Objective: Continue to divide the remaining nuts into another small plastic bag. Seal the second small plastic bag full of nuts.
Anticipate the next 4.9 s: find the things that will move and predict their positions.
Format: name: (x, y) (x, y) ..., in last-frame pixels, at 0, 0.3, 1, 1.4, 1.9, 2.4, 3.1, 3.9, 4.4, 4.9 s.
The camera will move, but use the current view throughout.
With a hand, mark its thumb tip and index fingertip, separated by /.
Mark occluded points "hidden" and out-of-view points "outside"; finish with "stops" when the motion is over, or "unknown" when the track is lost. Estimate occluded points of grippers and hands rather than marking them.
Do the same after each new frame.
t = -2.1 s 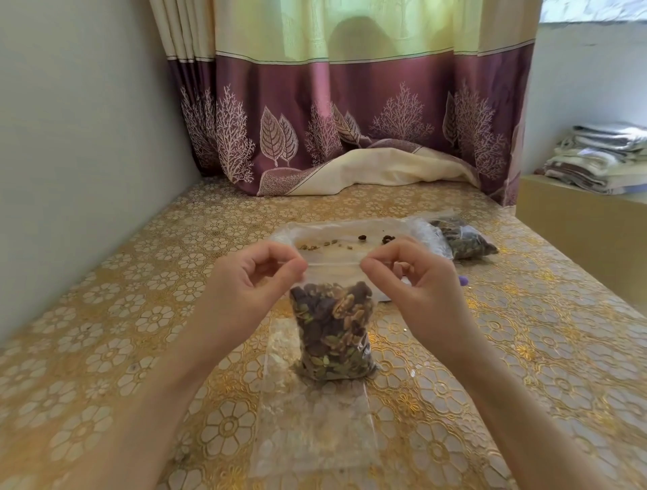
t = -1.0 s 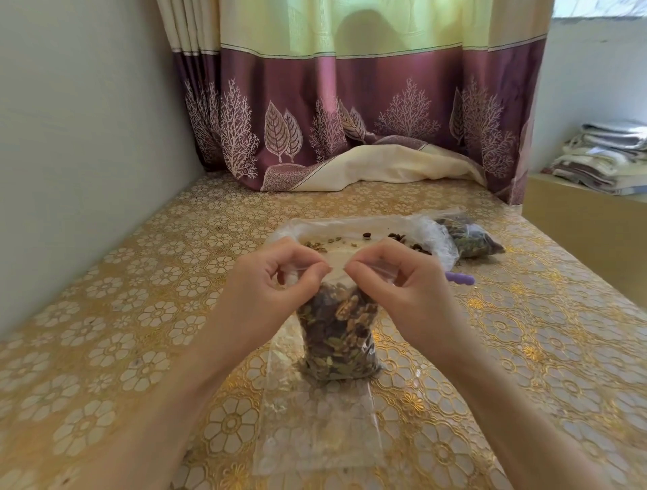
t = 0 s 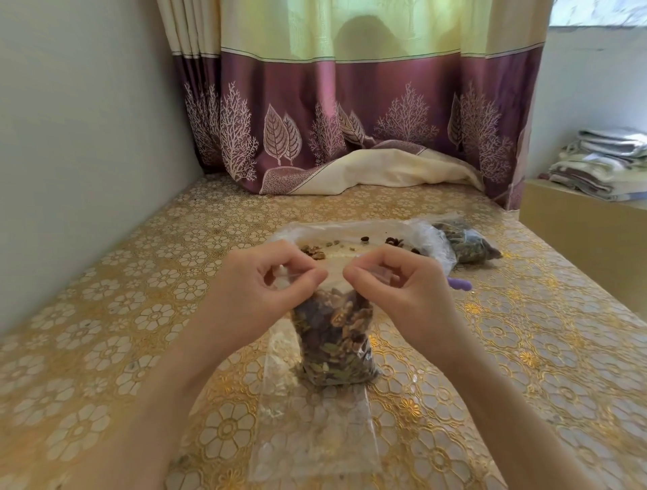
clear zip bag full of mixed nuts: (335, 327) (335, 325) (321, 288) (388, 241) (492, 251) (495, 250) (506, 269) stops
small clear plastic zip bag: (314, 411) (314, 411) (314, 411) (314, 411) (314, 411) (314, 411) (312, 374) (315, 322) (317, 343) (325, 341)
left hand: (330, 272)/(327, 277) (302, 271)/(301, 274) (319, 286)/(314, 264) (302, 266)/(310, 246) (278, 293)/(267, 259) (278, 293)/(267, 259) (309, 285)/(303, 269) (282, 274)/(278, 237) (341, 293)/(333, 314) (335, 302)/(330, 311)
right hand: (342, 272)/(343, 279) (365, 265)/(360, 272) (329, 293)/(345, 253) (372, 260)/(404, 211) (481, 258)/(512, 244) (470, 236)/(482, 216) (344, 304)/(349, 306) (353, 296)/(350, 307) (323, 320)/(344, 326) (333, 309)/(338, 323)

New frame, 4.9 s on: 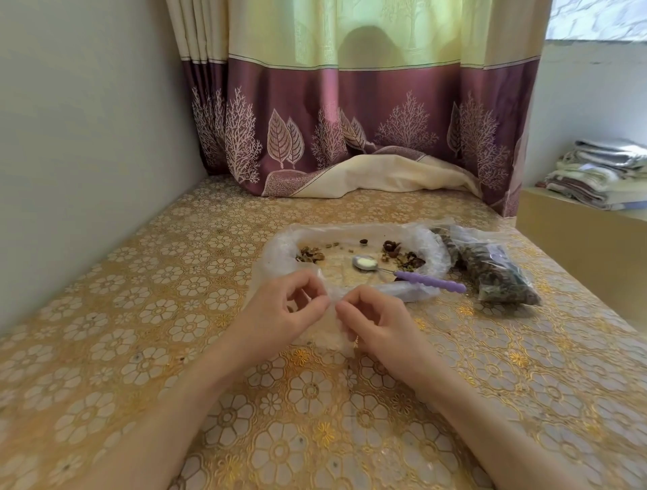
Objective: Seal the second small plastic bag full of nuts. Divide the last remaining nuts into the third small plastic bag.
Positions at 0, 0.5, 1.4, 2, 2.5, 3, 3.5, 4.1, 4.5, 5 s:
small clear plastic zip bag: (321, 328) (329, 333) (353, 295) (337, 294) (320, 286) (324, 293) (339, 300) (303, 275) (316, 283) (322, 302)
metal spoon with purple handle: (406, 275) (406, 275) (406, 275) (406, 275) (406, 275) (406, 275) (406, 275) (410, 276) (430, 271) (451, 270)
left hand: (333, 299)/(328, 308) (335, 291)/(333, 317) (353, 290)/(345, 323) (304, 273)/(315, 273) (274, 248)/(284, 265) (307, 275)/(287, 225) (361, 316)/(350, 269) (321, 275)/(304, 250) (329, 288)/(315, 255) (333, 297)/(333, 275)
right hand: (331, 306)/(335, 320) (332, 306)/(335, 325) (395, 266)/(386, 276) (390, 274)/(396, 282) (361, 283)/(355, 272) (367, 291)/(360, 275) (358, 287)/(355, 277) (422, 281)/(425, 282) (454, 252)/(441, 269) (476, 250)/(469, 268)

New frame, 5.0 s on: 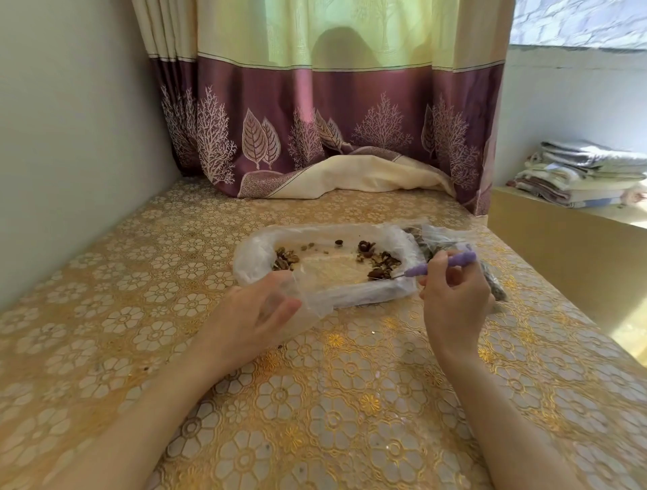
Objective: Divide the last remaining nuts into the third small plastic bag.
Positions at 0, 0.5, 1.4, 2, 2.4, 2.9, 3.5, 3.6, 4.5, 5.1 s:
small clear plastic zip bag: (289, 305) (283, 301) (259, 285) (257, 285) (265, 287) (271, 293) (272, 295) (272, 295) (266, 291) (257, 296)
metal spoon with purple handle: (417, 270) (416, 269) (370, 256) (342, 261) (401, 267) (408, 266) (407, 266) (411, 267) (395, 264) (329, 271)
left hand: (300, 300)/(304, 277) (290, 295)/(294, 284) (278, 279)/(263, 254) (277, 272)/(260, 247) (285, 283)/(272, 249) (287, 290)/(277, 259) (289, 292)/(276, 261) (291, 289)/(277, 263) (284, 284)/(276, 264) (274, 267)/(274, 260)
right hand: (441, 249)/(435, 267) (436, 261)/(428, 263) (398, 248)/(383, 250) (369, 259)/(354, 251) (425, 262)/(406, 269) (422, 256)/(407, 262) (415, 260)/(406, 259) (419, 268)/(409, 260) (414, 258)/(401, 265) (357, 274)/(344, 264)

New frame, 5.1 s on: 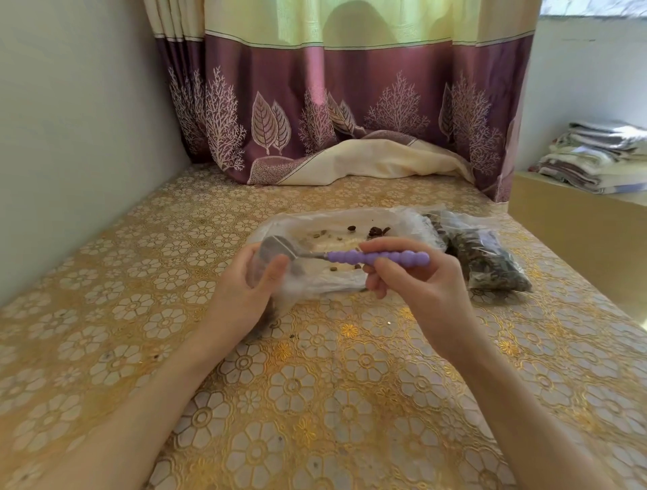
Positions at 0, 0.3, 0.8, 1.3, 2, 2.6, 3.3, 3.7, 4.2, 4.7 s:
small clear plastic zip bag: (269, 284) (272, 283) (285, 285) (288, 287) (279, 284) (282, 285) (273, 286) (283, 286) (290, 289) (290, 289)
metal spoon with purple handle: (346, 258) (399, 242) (441, 257) (440, 255) (431, 258) (419, 248) (347, 259) (413, 255) (418, 266) (429, 261)
left hand: (287, 254)/(286, 247) (290, 256)/(290, 249) (299, 270)/(294, 258) (301, 272)/(295, 263) (298, 262)/(294, 259) (300, 269)/(298, 261) (294, 256)/(288, 248) (303, 270)/(293, 250) (306, 277)/(293, 249) (306, 278)/(294, 251)
right hand: (374, 262)/(361, 250) (433, 233)/(419, 240) (476, 235)/(451, 256) (468, 233)/(452, 256) (457, 256)/(441, 258) (443, 243)/(432, 245) (379, 260)/(363, 251) (438, 250)/(427, 259) (446, 259)/(435, 267) (454, 258)/(435, 265)

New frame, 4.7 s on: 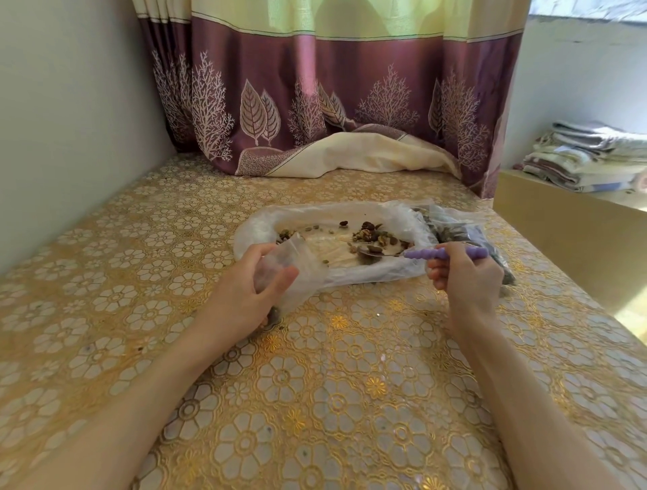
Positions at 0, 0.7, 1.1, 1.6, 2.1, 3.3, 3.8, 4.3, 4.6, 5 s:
small clear plastic zip bag: (280, 281) (281, 282) (280, 283) (276, 279) (268, 280) (294, 296) (291, 296) (289, 292) (278, 286) (277, 285)
metal spoon with purple handle: (419, 254) (423, 246) (418, 249) (381, 236) (353, 245) (417, 253) (438, 252) (397, 266) (406, 254) (385, 242)
left hand: (296, 269)/(284, 242) (298, 270)/(286, 248) (298, 268)/(285, 247) (291, 264)/(282, 245) (282, 254)/(281, 242) (317, 289)/(306, 270) (305, 287)/(303, 269) (306, 270)/(302, 269) (290, 260)/(295, 256) (289, 260)/(295, 258)
right hand: (443, 251)/(424, 257) (437, 250)/(433, 241) (434, 248)/(422, 245) (409, 227)/(398, 234) (387, 246)/(370, 240) (450, 241)/(431, 257) (468, 234)/(438, 238) (427, 252)/(413, 264) (440, 242)/(429, 252) (418, 216)/(408, 237)

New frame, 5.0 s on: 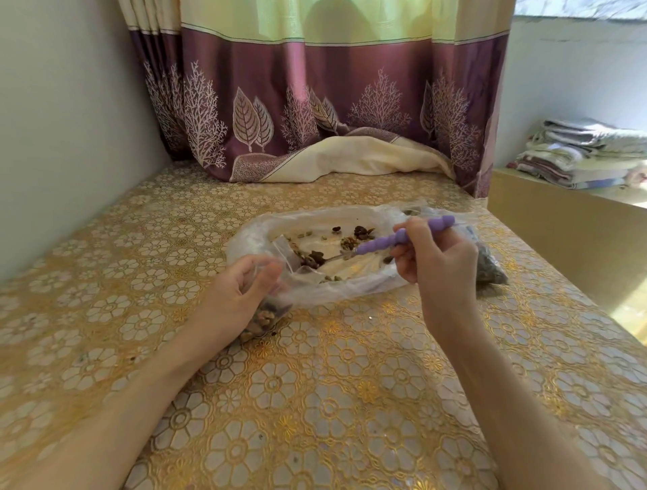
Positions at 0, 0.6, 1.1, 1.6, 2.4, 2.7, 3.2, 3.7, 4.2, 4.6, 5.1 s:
small clear plastic zip bag: (268, 291) (262, 286) (232, 277) (242, 283) (245, 286) (240, 284) (232, 277) (252, 283) (254, 283) (242, 285) (244, 283)
metal spoon with purple handle: (373, 245) (360, 235) (403, 244) (374, 262) (367, 225) (321, 211) (386, 245) (394, 245) (394, 234) (389, 234) (336, 218)
left hand: (279, 267)/(286, 263) (261, 250)/(275, 257) (223, 223)/(243, 245) (231, 237)/(251, 250) (234, 238)/(254, 255) (232, 237)/(255, 249) (220, 232)/(242, 247) (248, 253)/(263, 247) (247, 253)/(262, 251) (234, 243)/(253, 249) (231, 241)/(252, 246)
right hand: (405, 220)/(395, 240) (399, 222)/(384, 227) (430, 222)/(411, 242) (403, 234)/(387, 258) (407, 202)/(386, 219) (355, 189)/(339, 201) (416, 229)/(401, 242) (423, 230)/(406, 244) (414, 227)/(398, 233) (415, 226)/(401, 233) (375, 197)/(356, 212)

